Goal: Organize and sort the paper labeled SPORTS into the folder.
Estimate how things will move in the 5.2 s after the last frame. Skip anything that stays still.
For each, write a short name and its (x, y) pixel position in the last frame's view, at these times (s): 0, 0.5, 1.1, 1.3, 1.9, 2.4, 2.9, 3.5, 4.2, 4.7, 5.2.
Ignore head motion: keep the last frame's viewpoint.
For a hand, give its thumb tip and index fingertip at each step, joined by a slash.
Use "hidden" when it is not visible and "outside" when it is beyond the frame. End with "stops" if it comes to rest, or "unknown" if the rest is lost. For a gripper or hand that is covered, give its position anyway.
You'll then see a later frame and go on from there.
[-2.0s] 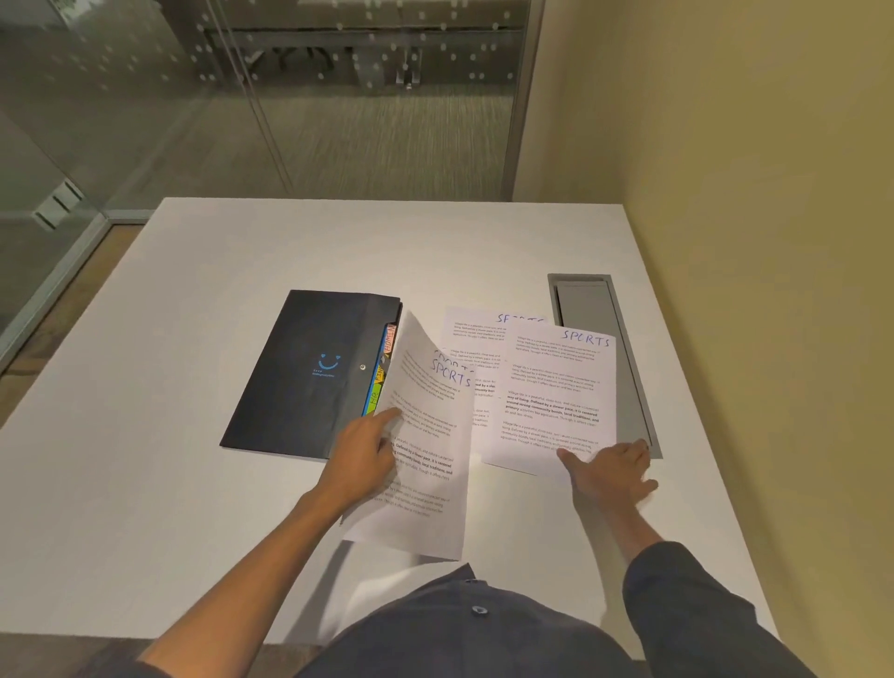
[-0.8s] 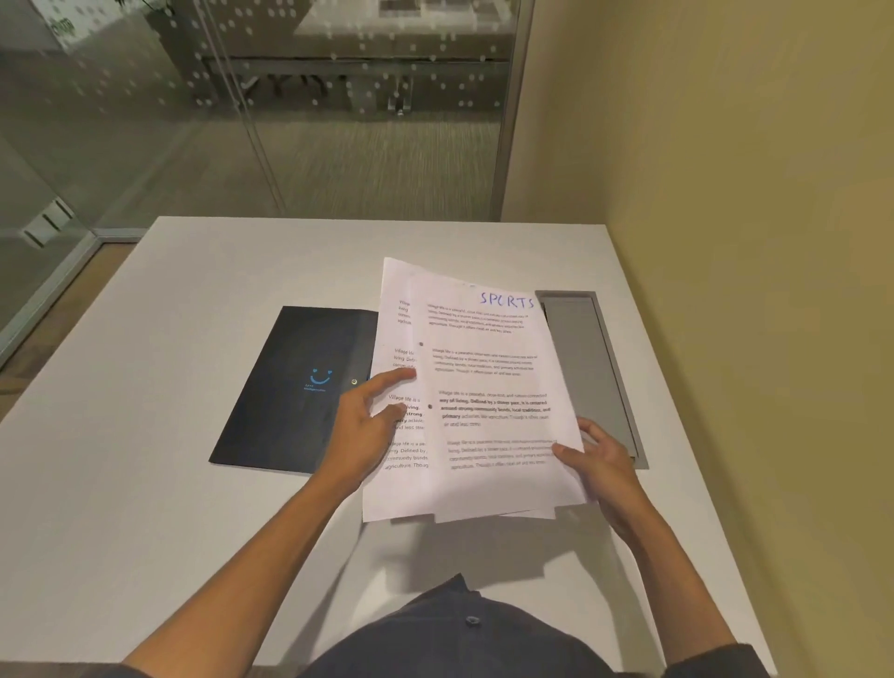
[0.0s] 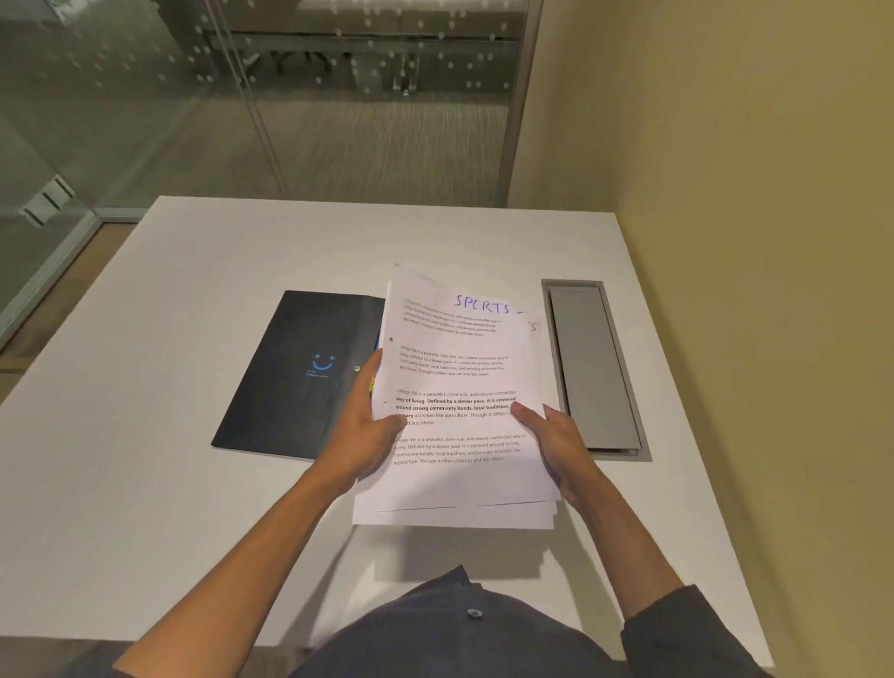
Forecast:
stack of SPORTS papers: (458, 405) (411, 422) (401, 420) (404, 416) (413, 390) (481, 381) (486, 375) (492, 368) (489, 395) (485, 394) (477, 375)
sheet labeled SPORTS: (458, 393) (411, 418) (402, 418) (405, 413) (415, 389) hidden hidden hidden hidden hidden hidden
sheet labeled SPORTS: hidden (490, 379) (493, 382) (489, 388) (531, 317) (512, 365) (492, 368) (492, 368) (489, 394) (485, 394) (477, 375)
left hand: (403, 421)/(395, 353) (384, 418)/(370, 366) (370, 423)/(379, 398) (372, 424)/(384, 394) (375, 398)/(392, 381) (419, 382)/(433, 355) (433, 396)/(418, 344) (453, 366)/(451, 347) (462, 339)/(473, 333) (482, 344)/(492, 347) (402, 330)/(410, 337)
right hand: (511, 408)/(504, 403) (506, 407)/(520, 410) (505, 415)/(546, 406) (516, 422)/(537, 408) (589, 343)/(592, 313) (563, 373)/(559, 358) (537, 385)/(534, 363) (523, 366)/(533, 351) (547, 362)/(543, 344) (520, 349)/(511, 339) (558, 400)/(559, 380)

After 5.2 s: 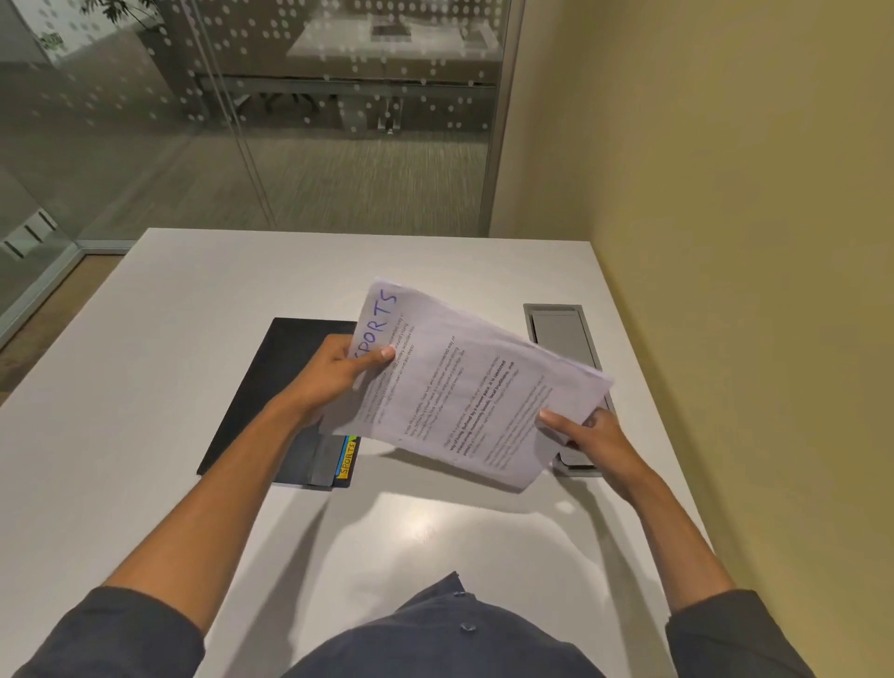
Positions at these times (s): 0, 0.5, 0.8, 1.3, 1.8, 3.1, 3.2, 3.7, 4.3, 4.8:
stack of SPORTS papers: (464, 393) (470, 378) (476, 411) (494, 415) (492, 409) (502, 431) (486, 436) (481, 426) (490, 423) (485, 429)
sheet labeled SPORTS: (464, 393) (470, 378) (476, 411) (494, 415) (492, 409) (502, 431) (486, 436) (481, 426) (490, 423) (485, 429)
left hand: (391, 351)/(399, 358) (405, 384)/(404, 373) (412, 394)/(423, 384) (435, 339)/(432, 337) (406, 294)/(434, 293) (444, 438)/(455, 435) (434, 443)/(444, 438) (332, 421)/(350, 420) (352, 452)/(311, 398) (349, 453)/(321, 404)
right hand: (542, 416)/(542, 397) (526, 401)/(533, 396) (546, 401)/(546, 384) (522, 367)/(523, 386) (536, 389)/(527, 386) (535, 431)/(534, 422) (523, 437)/(520, 430) (517, 436)/(512, 428) (524, 431)/(521, 425) (520, 437)/(518, 429)

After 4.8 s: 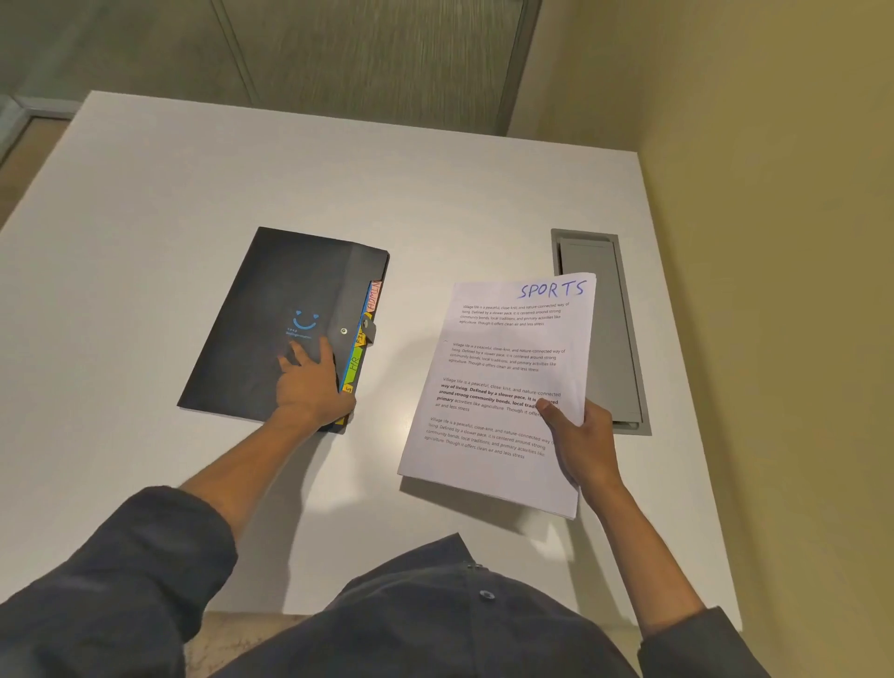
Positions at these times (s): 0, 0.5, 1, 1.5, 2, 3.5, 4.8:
black folder with blue smiley: (289, 327) (291, 327) (311, 338) (341, 366) (348, 363) (393, 358) (417, 374)
stack of SPORTS papers: (504, 387) (502, 385) (451, 371) (458, 359) (461, 368) (442, 365) hidden
sheet labeled SPORTS: (504, 387) (502, 385) (451, 371) (458, 359) (461, 368) hidden hidden
left hand: (349, 394)/(317, 338) (332, 374)/(321, 368) (337, 391)/(356, 348) (373, 418)/(405, 378) (369, 425)/(389, 397) (423, 405)/(425, 381) (476, 440)/(477, 396)
right hand: (544, 401)/(541, 390) (541, 401)/(538, 387) (496, 371)/(493, 365) (501, 351)/(507, 343) (509, 363)/(511, 357) (437, 369)/(440, 372) (513, 387)/(503, 385)

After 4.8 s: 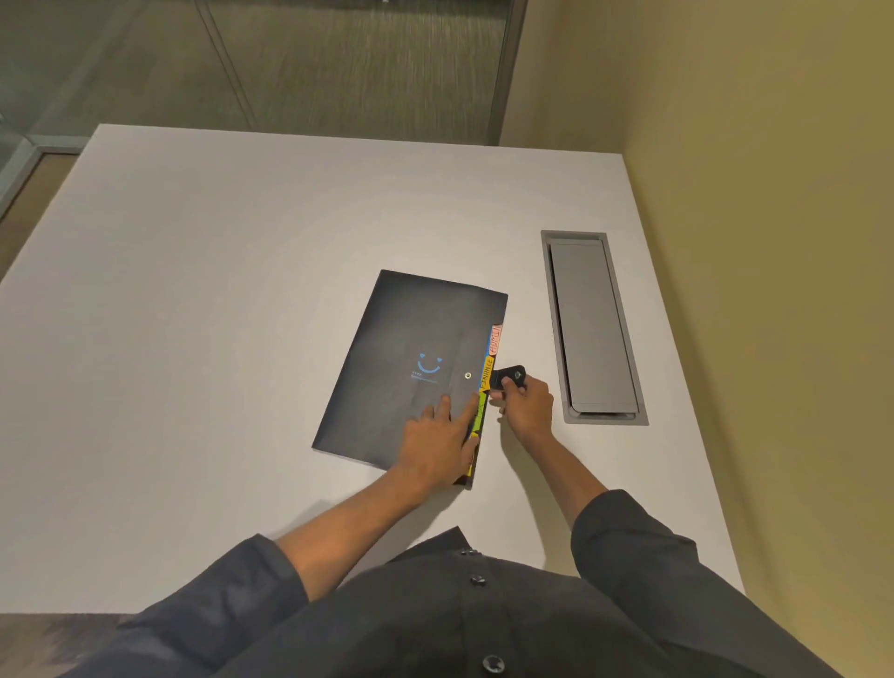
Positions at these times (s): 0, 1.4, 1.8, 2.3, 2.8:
black folder with blue smiley: (415, 373) (437, 377) (437, 374) (440, 343) (445, 284)
left hand: (474, 434)/(473, 391) (445, 454)/(433, 398) (417, 444)/(407, 391) (424, 409)/(406, 358) (431, 343)/(414, 302)
right hand: (509, 381)/(500, 381) (475, 407)/(492, 372) (468, 408)/(491, 367) (450, 400)/(478, 359) (455, 340)/(480, 303)

